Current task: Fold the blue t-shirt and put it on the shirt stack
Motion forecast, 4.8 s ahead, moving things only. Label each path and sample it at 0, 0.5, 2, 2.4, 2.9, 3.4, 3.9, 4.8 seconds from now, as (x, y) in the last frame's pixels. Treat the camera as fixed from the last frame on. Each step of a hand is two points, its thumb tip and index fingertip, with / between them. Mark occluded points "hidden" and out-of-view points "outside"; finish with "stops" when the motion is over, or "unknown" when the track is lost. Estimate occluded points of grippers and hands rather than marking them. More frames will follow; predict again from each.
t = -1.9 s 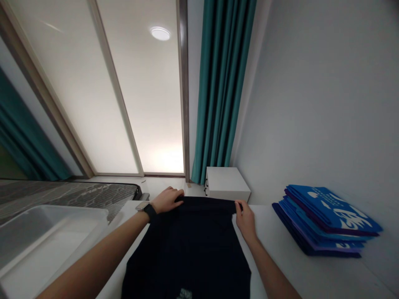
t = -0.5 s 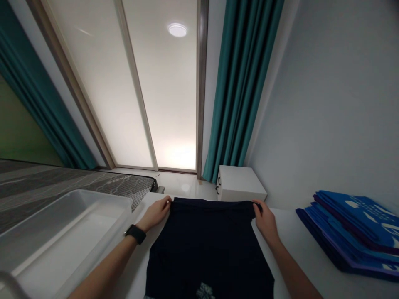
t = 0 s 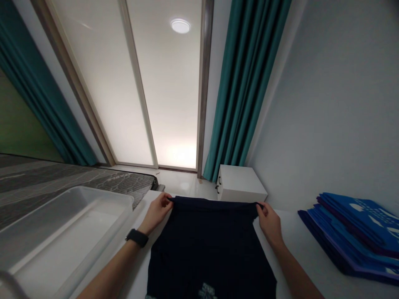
left hand: (174, 202)/(171, 200) (173, 188)/(172, 187) (170, 205)/(166, 214) (165, 207)/(165, 207) (165, 210)/(167, 206) (164, 207)/(167, 207) (159, 206)/(167, 207) (167, 212)/(169, 212)
right hand: (257, 204)/(257, 205) (257, 196)/(256, 196) (264, 216)/(263, 223) (263, 222)/(259, 217) (260, 228)/(253, 221) (247, 225)/(242, 223) (167, 218)/(169, 213) (175, 214)/(172, 216)

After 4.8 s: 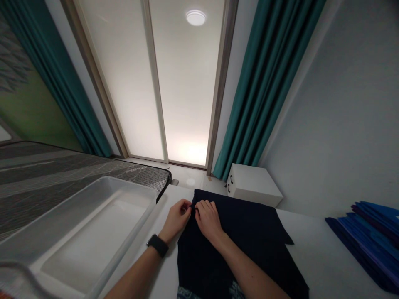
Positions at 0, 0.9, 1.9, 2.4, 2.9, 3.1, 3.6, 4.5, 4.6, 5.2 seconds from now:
left hand: (191, 207)/(192, 207) (193, 202)/(193, 196) (193, 187)/(196, 189) (195, 194)/(198, 188) (196, 201)/(201, 192) (197, 204)/(202, 194) (200, 208)/(201, 193) (200, 208)/(202, 193) (200, 204)/(201, 191) (255, 225)/(256, 208)
right hand: (198, 210)/(195, 211) (216, 194)/(211, 191) (201, 217)/(195, 212) (193, 225)/(190, 208) (196, 218)/(193, 206) (202, 209)/(197, 202) unknown

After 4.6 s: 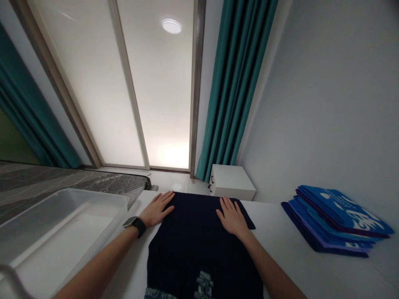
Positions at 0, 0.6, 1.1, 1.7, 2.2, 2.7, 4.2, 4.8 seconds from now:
left hand: (174, 206)/(176, 194) (223, 218)/(224, 203) (234, 226)/(236, 210) (235, 225)/(235, 210) (234, 225)/(229, 208) (232, 220)/(227, 206) (178, 198)/(177, 190) (173, 191)/(174, 192)
right hand: (217, 210)/(221, 199) (231, 202)/(230, 196) (239, 199)/(240, 205) (240, 197)/(241, 202) (232, 207)/(229, 199) (229, 211)/(230, 199) (240, 198)/(237, 195) (239, 198)/(237, 200)

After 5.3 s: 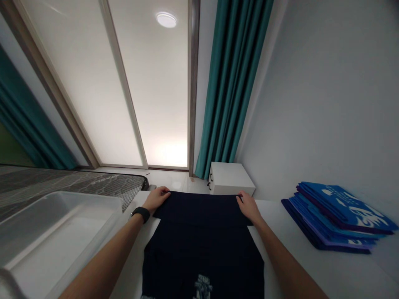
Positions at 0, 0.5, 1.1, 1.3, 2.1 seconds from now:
navy blue t-shirt with patterned print: (203, 246) (203, 246) (203, 246) (204, 251) outside
left hand: (170, 193)/(169, 194) (174, 195)/(174, 194) (170, 193)/(170, 192) (167, 193)/(167, 192) (147, 250)/(149, 247)
right hand: (237, 197)/(236, 197) (237, 197)/(235, 193) (239, 197)/(238, 196) (242, 196)/(239, 194) (260, 257)/(256, 251)

